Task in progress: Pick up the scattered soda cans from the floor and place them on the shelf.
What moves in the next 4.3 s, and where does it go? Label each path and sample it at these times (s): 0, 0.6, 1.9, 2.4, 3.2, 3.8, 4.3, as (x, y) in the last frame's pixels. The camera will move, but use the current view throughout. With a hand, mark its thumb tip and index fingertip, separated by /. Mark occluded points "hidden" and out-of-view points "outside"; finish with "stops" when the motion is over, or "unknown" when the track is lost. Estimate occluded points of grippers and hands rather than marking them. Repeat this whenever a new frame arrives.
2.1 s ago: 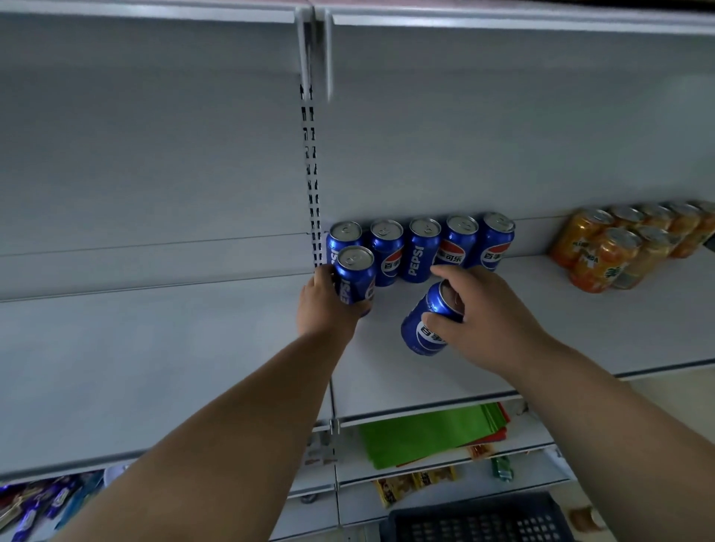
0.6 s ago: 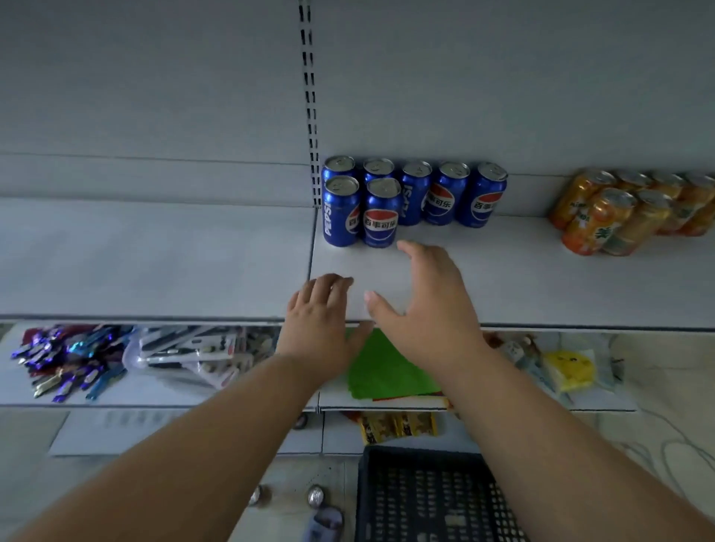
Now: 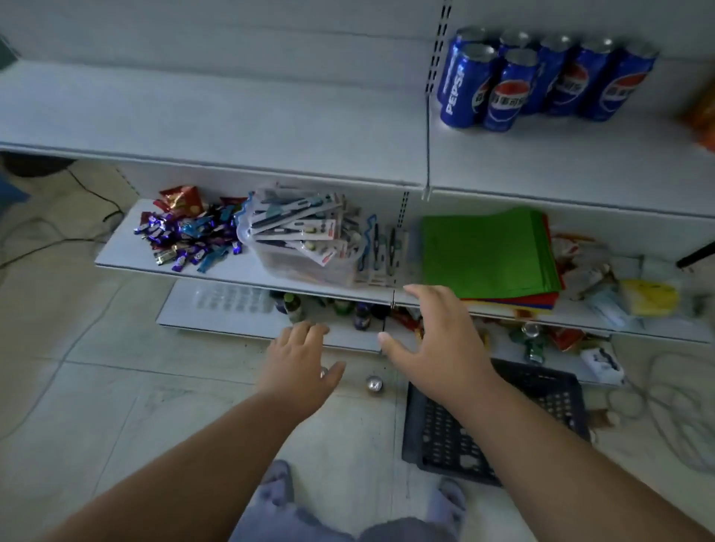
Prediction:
orange Mirinda can: (323, 373) (323, 373) (339, 370) (322, 370) (559, 483) outside outside
orange Mirinda can: (374, 386) (374, 386) (369, 376) (357, 376) outside outside outside
left hand: (344, 360)/(328, 325) (322, 416)/(311, 397) (347, 371)/(335, 354) (336, 372)/(328, 344) (584, 502)/(579, 429) outside outside
right hand: (380, 334)/(403, 285) (354, 406)/(370, 390) (364, 383)/(375, 365) (346, 380)/(367, 360) outside outside outside

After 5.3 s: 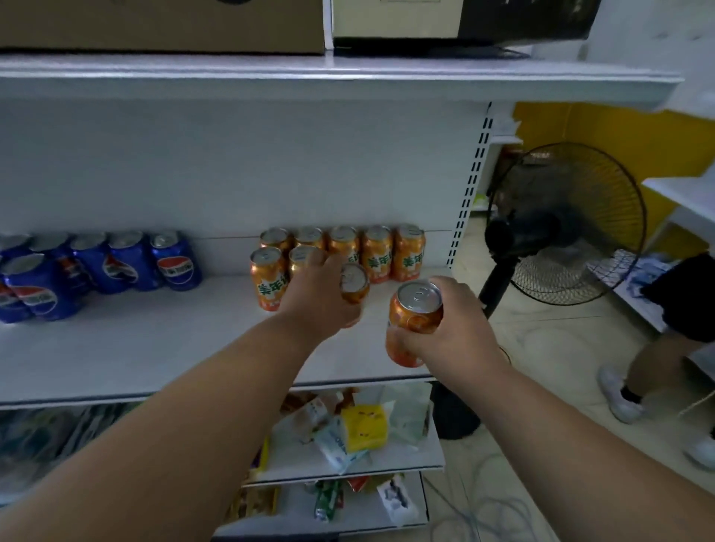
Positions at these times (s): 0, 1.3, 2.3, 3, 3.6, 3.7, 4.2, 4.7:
orange Mirinda can: (351, 294) (344, 273) stops
orange Mirinda can: (412, 324) (391, 288) (379, 272) stops
left hand: (358, 307)/(344, 263) (382, 343)/(348, 307) (407, 374)/(373, 346) outside outside outside outside outside
right hand: (389, 329)/(421, 277) (380, 297)/(392, 259) (440, 364)/(454, 312) outside outside outside outside outside

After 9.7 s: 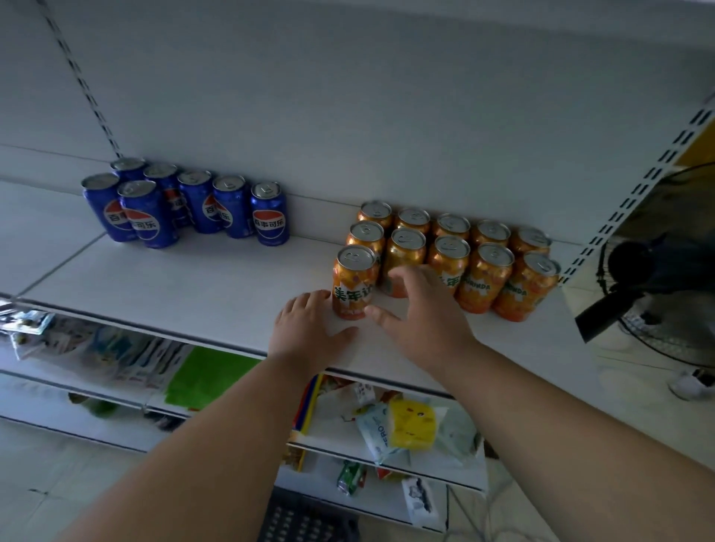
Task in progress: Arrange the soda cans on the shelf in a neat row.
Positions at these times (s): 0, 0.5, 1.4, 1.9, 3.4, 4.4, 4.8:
orange Mirinda can: (353, 283) (352, 283) (363, 291) (368, 296) stops
orange Mirinda can: (404, 257) (404, 257) (404, 257) (407, 265) (422, 270) (409, 269) (401, 266)
left hand: (355, 324)/(333, 293) (347, 305)/(336, 285) (402, 265)/(398, 249) (432, 252)/(399, 233) (446, 231)/(445, 217) (433, 255)/(424, 227) (422, 268)/(414, 232)
right hand: (368, 307)/(390, 272) (348, 274)/(361, 262) (416, 293)/(418, 283) (422, 300)/(424, 288) (427, 290)/(422, 274) (414, 312)/(426, 293) (399, 314)/(400, 287)

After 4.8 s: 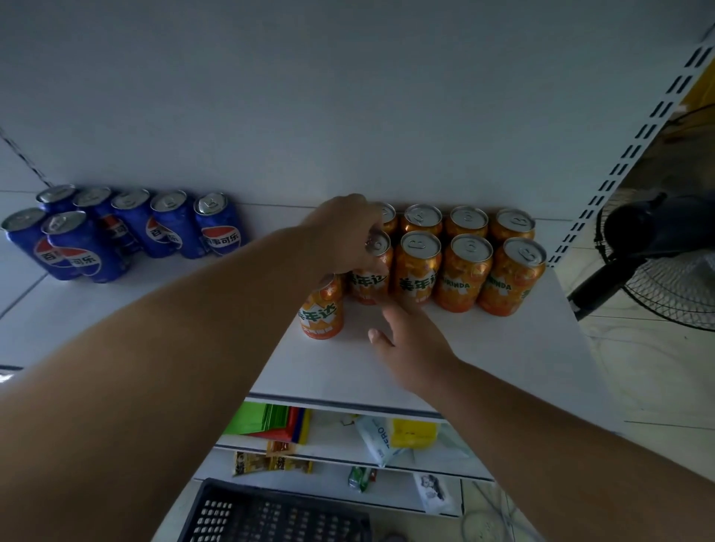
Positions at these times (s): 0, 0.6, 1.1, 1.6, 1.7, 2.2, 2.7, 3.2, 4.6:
orange Mirinda can: (417, 267) (418, 270) (423, 271) (433, 279) stops
orange Mirinda can: (463, 273) (463, 273) (463, 273) (470, 275) (471, 278) (493, 294) (483, 276) (478, 276) (526, 278)
orange Mirinda can: (371, 269) (373, 291) stops
left hand: (389, 274)/(378, 233) (431, 255)/(412, 231) (430, 262)/(416, 242) (479, 275)/(476, 241) (474, 278)/(476, 246) (519, 258)/(486, 241) (490, 262)/(478, 240) (476, 269)/(484, 237) (534, 271)/(530, 248)
right hand: (371, 327)/(370, 295) (429, 323)/(432, 286) (432, 319)/(437, 280) (476, 330)/(477, 297) (476, 331)/(480, 299) (459, 331)/(500, 298) (470, 315)/(486, 299) (468, 320)/(473, 295) (494, 303)/(525, 284)

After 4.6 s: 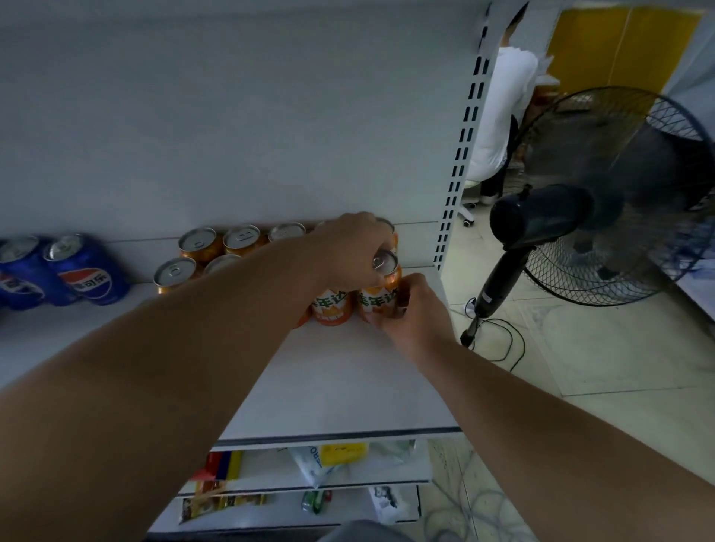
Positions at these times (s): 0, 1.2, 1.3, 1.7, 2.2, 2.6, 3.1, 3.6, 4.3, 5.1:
orange Mirinda can: (302, 314) (302, 314) (302, 314) (302, 314) (302, 314) (302, 314) (281, 290) (284, 307) stops
orange Mirinda can: (332, 300) (332, 300) (332, 300) (320, 288) (329, 288) (333, 289) (341, 308) stops
orange Mirinda can: (379, 287) (377, 285) (377, 285) (380, 302) (380, 302) (380, 302) (380, 302) (380, 302) (380, 302) hidden
orange Mirinda can: (223, 266) (223, 266) (223, 266) (223, 266) (223, 266) (223, 266) (223, 266) (215, 296) (224, 296) (226, 310)
left hand: (385, 279)/(385, 255) (388, 338)/(360, 305) (388, 336)/(360, 304) (345, 342)/(309, 305) (349, 346)/(317, 299) (327, 348)/(300, 312) (301, 347)/(275, 299) (270, 369)/(240, 323) (256, 361)/(234, 323) (129, 330)/(141, 295)
right hand: (363, 312)/(394, 289) (369, 279)/(379, 256) (369, 278)/(381, 256) (313, 281)/(327, 252) (321, 279)/(331, 256) (305, 284)/(314, 247) (267, 283)/(272, 251) (211, 289)/(229, 256) (209, 288)/(224, 257) (162, 285)/(163, 258)

